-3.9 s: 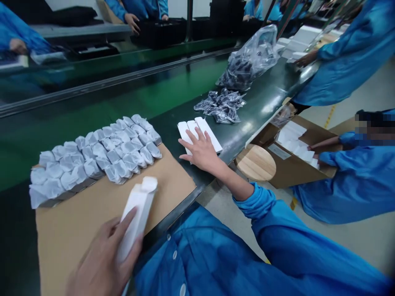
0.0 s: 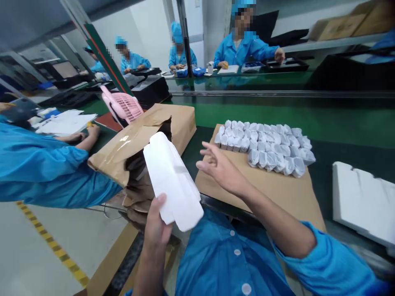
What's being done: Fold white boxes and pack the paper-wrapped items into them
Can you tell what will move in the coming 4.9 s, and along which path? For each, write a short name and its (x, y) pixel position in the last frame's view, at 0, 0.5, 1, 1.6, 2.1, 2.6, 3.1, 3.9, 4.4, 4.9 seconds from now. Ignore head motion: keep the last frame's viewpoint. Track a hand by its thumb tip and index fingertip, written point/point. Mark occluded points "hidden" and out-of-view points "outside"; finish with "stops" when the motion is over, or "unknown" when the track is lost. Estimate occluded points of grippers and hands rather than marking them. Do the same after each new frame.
stack of flat white box blanks: (173, 181) (233, 177) (234, 170) (233, 163) (233, 159) (232, 156) (241, 163) (234, 166) (235, 165) (229, 156)
white paper band: (181, 191) (236, 187) (247, 189) (247, 187) (247, 183) (247, 180) (246, 175) (247, 184) (249, 181) (243, 179)
left hand: (164, 189)/(168, 178) (229, 188)/(225, 167) (237, 188)/(236, 189) (239, 186)/(237, 185) (242, 184)/(239, 187) (242, 184)/(239, 185) (242, 183)/(239, 173) (242, 185)/(235, 187) (243, 183)/(240, 186) (239, 183)/(234, 186)
right hand: (195, 163)/(200, 144) (238, 196)/(246, 164) (237, 196)/(251, 167) (236, 190)/(251, 164) (237, 189)/(251, 160) (239, 187)/(250, 158) (244, 182)/(251, 155) (239, 191)/(250, 160) (240, 187)/(245, 158) (235, 186)/(244, 157)

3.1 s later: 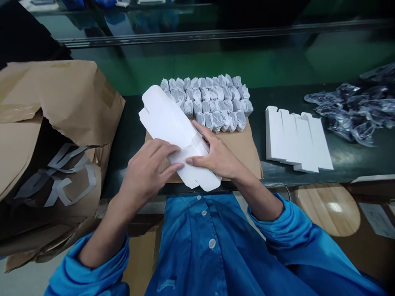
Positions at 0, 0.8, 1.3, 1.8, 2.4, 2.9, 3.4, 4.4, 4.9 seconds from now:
stack of flat white box blanks: (178, 137) (171, 143) (171, 141) (161, 131) (170, 146) (168, 147) (170, 146) (176, 130) (172, 168)
white paper band: (188, 150) (190, 161) (192, 155) (186, 155) (184, 150) (178, 158) (174, 156) (152, 159) (92, 166)
left hand: (183, 162)/(178, 151) (184, 165)/(177, 170) (185, 162)/(183, 166) (182, 162)/(176, 168) (180, 157)/(176, 161) (174, 163)/(172, 167) (174, 163)/(172, 155) (128, 152)/(128, 152) (25, 180)/(38, 179)
right hand: (185, 161)/(191, 121) (184, 171)/(190, 129) (183, 167)/(185, 127) (182, 165)/(183, 127) (180, 165)/(172, 132) (179, 169)/(175, 131) (177, 166)/(174, 132) (193, 153)/(187, 130) (185, 173)/(169, 160)

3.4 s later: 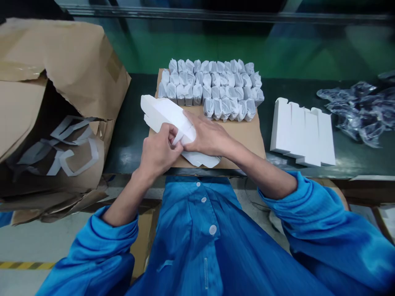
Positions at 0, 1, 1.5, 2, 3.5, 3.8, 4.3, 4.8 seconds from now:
stack of flat white box blanks: (176, 126) (193, 111) (187, 146) (183, 153) (201, 182) (211, 183) (228, 165) (207, 135)
white paper band: (180, 136) (157, 136) (95, 139) (47, 131) hidden hidden hidden hidden
left hand: (179, 143)/(177, 135) (134, 126)/(133, 126) (28, 143)/(40, 145) (58, 138)/(10, 136) (166, 143)/(154, 129) (163, 145)/(150, 134) (156, 131)/(152, 122) unknown
right hand: (182, 146)/(182, 112) (202, 131)/(195, 110) (194, 148)/(176, 138) (204, 173)/(183, 141) (206, 188)/(203, 172) (215, 180)/(214, 166) (226, 167)/(220, 149) (208, 140)/(206, 119)

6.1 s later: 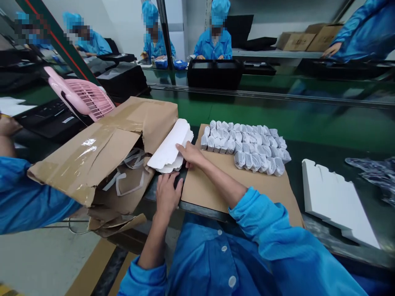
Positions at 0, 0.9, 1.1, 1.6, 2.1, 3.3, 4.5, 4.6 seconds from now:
stack of flat white box blanks: (172, 146) (164, 143) stops
white folding box: (170, 144) (181, 137) (197, 167) (238, 190) (246, 195) (243, 185) (247, 206) (248, 207)
left hand: (180, 178)/(180, 173) (164, 163)/(153, 150) (192, 168)/(184, 155) (217, 163)/(210, 154) (226, 189)/(224, 184) (254, 186)/(234, 160) (249, 207)/(242, 173) (249, 205)/(242, 176)
right hand: (175, 143)/(182, 148) (187, 143)/(189, 151) (209, 174)/(216, 181) (254, 200)/(258, 209) (254, 207)/(247, 180) (249, 198)/(251, 168) (249, 192)/(245, 188) (249, 194)/(245, 188)

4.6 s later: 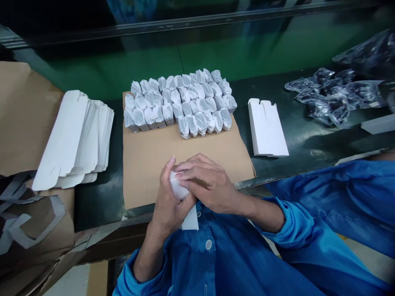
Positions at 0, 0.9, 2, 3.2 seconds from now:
white folding box: (185, 197) (162, 176) (163, 182) (163, 177)
paper-wrapped item: (193, 125) (189, 124) (227, 132) (226, 156)
paper-wrapped item: (183, 127) (180, 127) (172, 128) (172, 128)
left hand: (194, 185)/(172, 159) (183, 187)/(184, 165) (195, 192)/(193, 189) (179, 191)/(200, 185)
right hand: (180, 182)/(173, 177) (184, 145)/(185, 148) (228, 129)/(226, 128) (228, 167)/(223, 153)

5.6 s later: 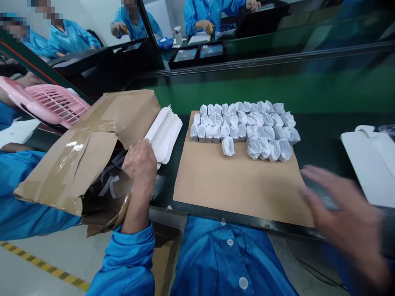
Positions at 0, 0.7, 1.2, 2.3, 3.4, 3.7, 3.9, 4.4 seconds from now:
white folding box: (156, 128) (227, 197) (247, 198) (223, 185) (234, 204) (234, 210) (236, 213) (217, 187)
left hand: (149, 144)/(150, 138) (207, 184)/(210, 182) (217, 194)/(218, 188) (239, 187)/(212, 161) (237, 206)/(220, 170) (236, 210)/(225, 174) (233, 198)/(220, 173) (202, 179)/(200, 157)
right hand: (299, 188)/(302, 164) (242, 215)/(238, 177) (253, 205)/(238, 183) (228, 219)/(231, 178) (232, 189)/(228, 187) (234, 196)/(228, 196) (227, 193)/(221, 183) (242, 161)/(232, 162)

